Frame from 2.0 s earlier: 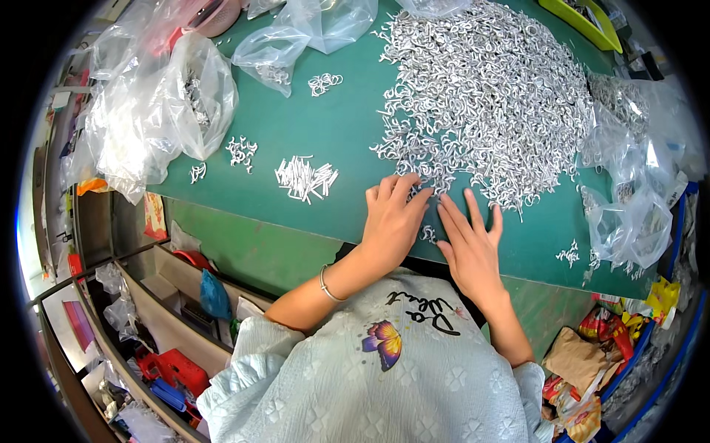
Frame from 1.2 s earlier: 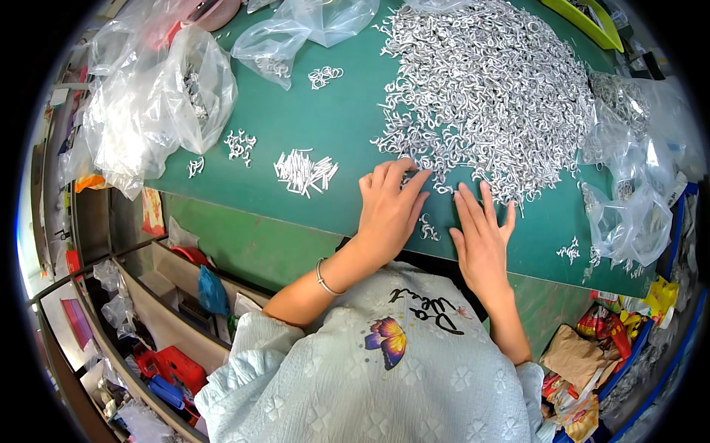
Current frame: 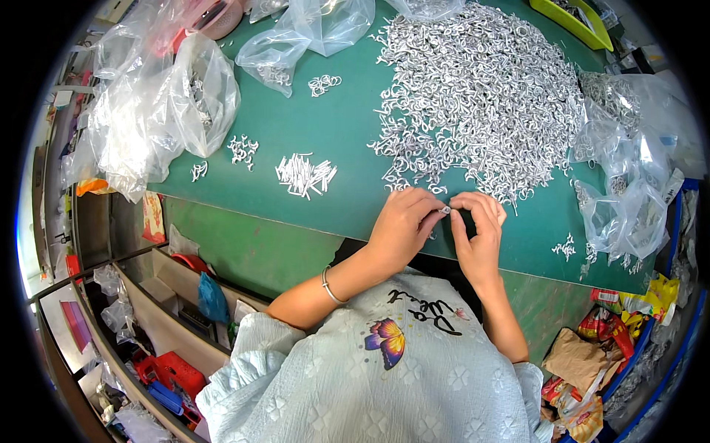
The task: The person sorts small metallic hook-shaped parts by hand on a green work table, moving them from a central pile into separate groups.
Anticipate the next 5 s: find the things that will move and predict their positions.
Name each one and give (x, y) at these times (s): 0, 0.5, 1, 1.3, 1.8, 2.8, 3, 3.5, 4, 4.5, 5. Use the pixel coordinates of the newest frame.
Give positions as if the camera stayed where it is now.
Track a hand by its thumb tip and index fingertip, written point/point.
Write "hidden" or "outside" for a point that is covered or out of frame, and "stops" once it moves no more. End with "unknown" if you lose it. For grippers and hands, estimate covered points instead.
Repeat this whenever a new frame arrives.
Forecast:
small silver metal part: (446, 209) (440, 223) (442, 244) (431, 251) (455, 238) (598, 254) hidden hidden hidden hidden hidden
small silver loop part: (438, 189) (438, 189) (438, 189) (438, 189) (438, 189) (438, 189) (438, 189) (438, 189) (438, 189) (442, 208) (490, 247)
left hand: (438, 216)/(440, 206) (433, 225)/(435, 219) (431, 248)/(433, 242) (421, 254)/(420, 249) (449, 243)/(445, 244) (398, 201)/(400, 197) (398, 199)/(401, 193) (407, 221)/(420, 207) (417, 229)/(431, 205) (417, 244)/(426, 231) (406, 232)/(414, 226)
right hand: (452, 213)/(454, 204) (441, 228)/(444, 218) (440, 250)/(441, 239) (436, 255)/(437, 247) (458, 245)/(457, 237) (596, 258)/(600, 255) (593, 248)/(597, 246) (472, 220)/(473, 206) (439, 237)/(441, 224) (451, 217)/(455, 206) (489, 249)/(493, 247)

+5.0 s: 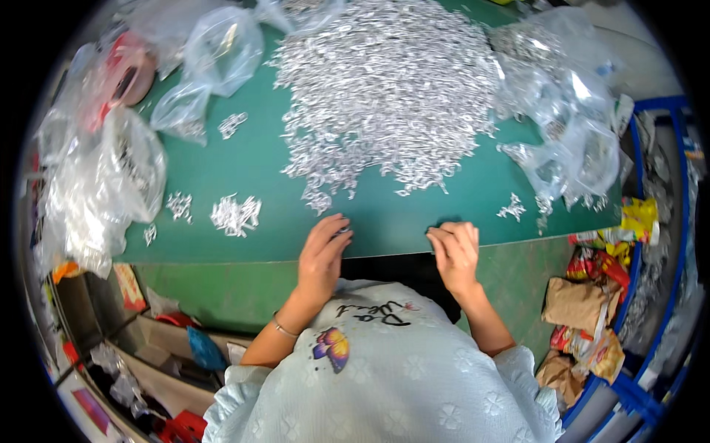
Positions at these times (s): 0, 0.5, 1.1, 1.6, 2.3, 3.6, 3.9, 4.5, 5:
small bunch of silver hooks: (351, 231) (351, 231) (351, 231) (351, 231) (351, 231) hidden (345, 262) (180, 199) hidden
left hand: (345, 241)/(349, 234) (352, 237)/(353, 225) (350, 241)/(352, 224) (324, 226)/(317, 204) (329, 223)/(322, 203) (333, 254)/(358, 252) (340, 249)/(354, 245) (177, 204)/(179, 195) (264, 233)/(260, 218)
right hand: (432, 234)/(435, 231) (524, 210)/(530, 202) (395, 235)/(392, 213) (351, 218)/(340, 201) (398, 200)/(397, 196) (358, 273)/(337, 247) (358, 280)/(340, 269) (359, 225)/(347, 216) (349, 223)/(338, 205)

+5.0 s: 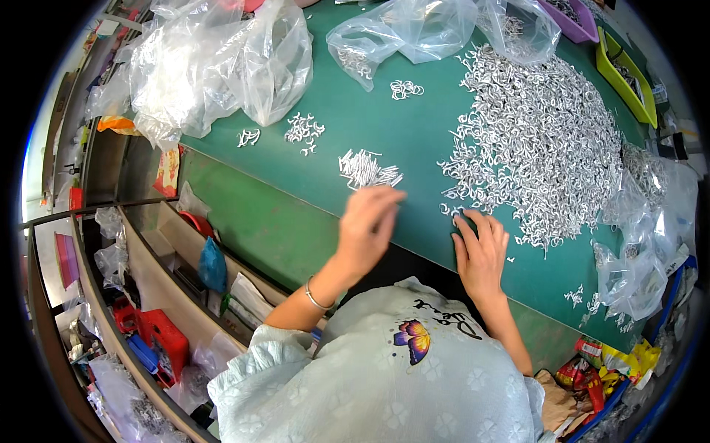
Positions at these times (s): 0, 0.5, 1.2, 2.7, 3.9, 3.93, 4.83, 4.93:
few silver hook parts: hidden hidden hidden (481, 259) (516, 282) (517, 282) (577, 289) hidden
left hand: (387, 205)/(395, 191) (438, 232)/(441, 216) (428, 230)/(431, 217) (414, 224)/(419, 210) (450, 230)/(459, 217) (449, 230)/(459, 217) (447, 222)/(459, 207) (451, 217)/(463, 197)
right hand: (458, 238)/(461, 218) (461, 246)/(463, 236) (457, 228)/(456, 214) (479, 271)/(481, 261) (516, 287)/(525, 275) (520, 287)/(528, 276) (539, 301)/(568, 285) (543, 292)/(568, 276)

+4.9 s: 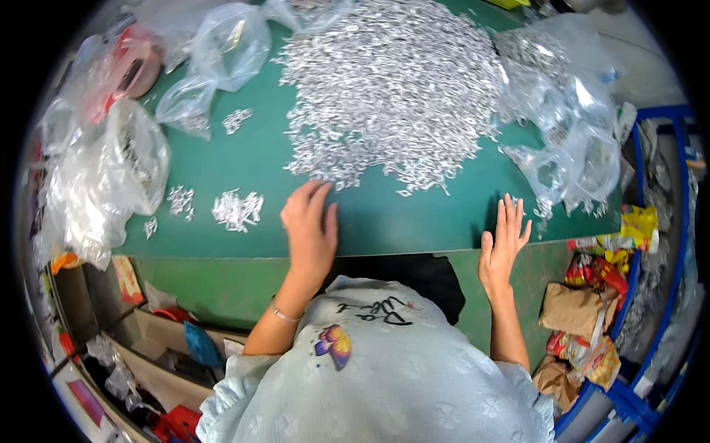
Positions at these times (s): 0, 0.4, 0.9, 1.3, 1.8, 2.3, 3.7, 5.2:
left hand: (332, 207)/(330, 183) (352, 208)/(352, 184) (348, 224)/(347, 203) (354, 221)/(355, 199) (358, 229)/(363, 209) (365, 233)/(366, 220) (335, 246)/(332, 231) (355, 233)/(348, 216)
right hand: (476, 227)/(494, 198) (376, 217)/(379, 181) (387, 235)/(385, 198) (385, 251)/(379, 214) (402, 247)/(405, 216) (383, 260)/(379, 229) (365, 266)/(350, 228) (379, 241)/(372, 209)

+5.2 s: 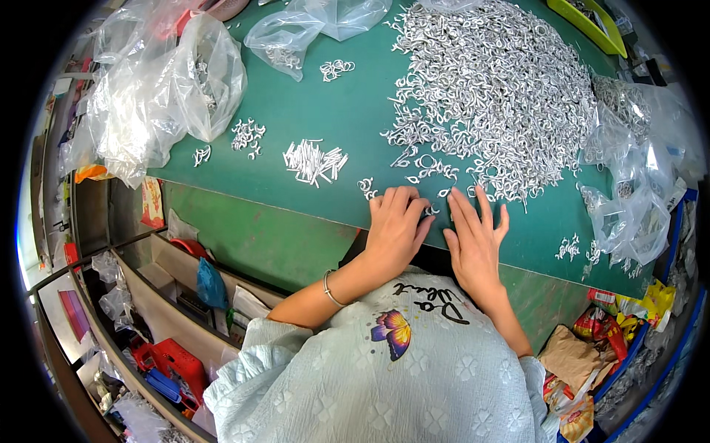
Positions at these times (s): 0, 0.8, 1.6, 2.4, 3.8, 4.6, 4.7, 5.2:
left hand: (426, 220)/(428, 202) (413, 220)/(419, 206) (412, 213)/(421, 197) (456, 234)/(466, 219) (447, 227)/(459, 215) (465, 241)/(481, 227) (464, 240)/(477, 225) (462, 233)/(474, 218)
right hand: (446, 236)/(451, 202) (456, 259)/(463, 223) (450, 237)/(470, 195) (478, 253)/(491, 221) (480, 258)/(493, 227) (497, 261)/(521, 230) stops

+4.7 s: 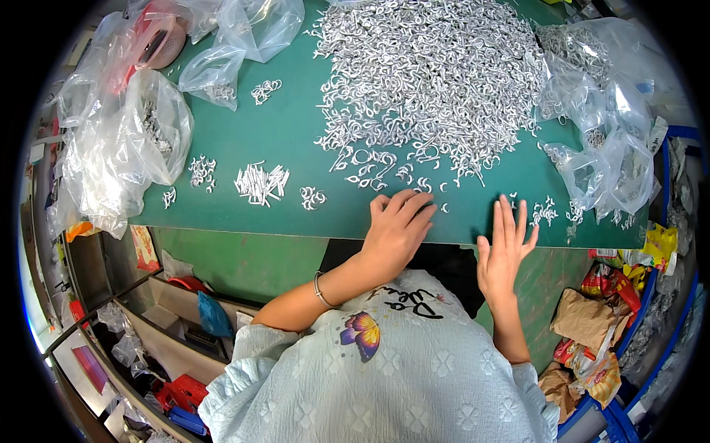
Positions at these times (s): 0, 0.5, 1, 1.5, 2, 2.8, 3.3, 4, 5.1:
left hand: (426, 228)/(436, 210) (423, 221)/(431, 203) (414, 226)/(418, 208) (404, 216)/(411, 200) (417, 216)/(427, 197) (434, 226)/(437, 210) (434, 224)/(439, 205) (428, 215)/(436, 194) (414, 233)/(429, 233)
right hand: (473, 236)/(491, 201) (472, 239)/(490, 202) (428, 251)/(435, 206) (445, 237)/(445, 200) (453, 243)/(460, 206) (461, 214)/(459, 205) (461, 215)/(466, 212) (471, 213)/(471, 202) (419, 281)/(413, 263)

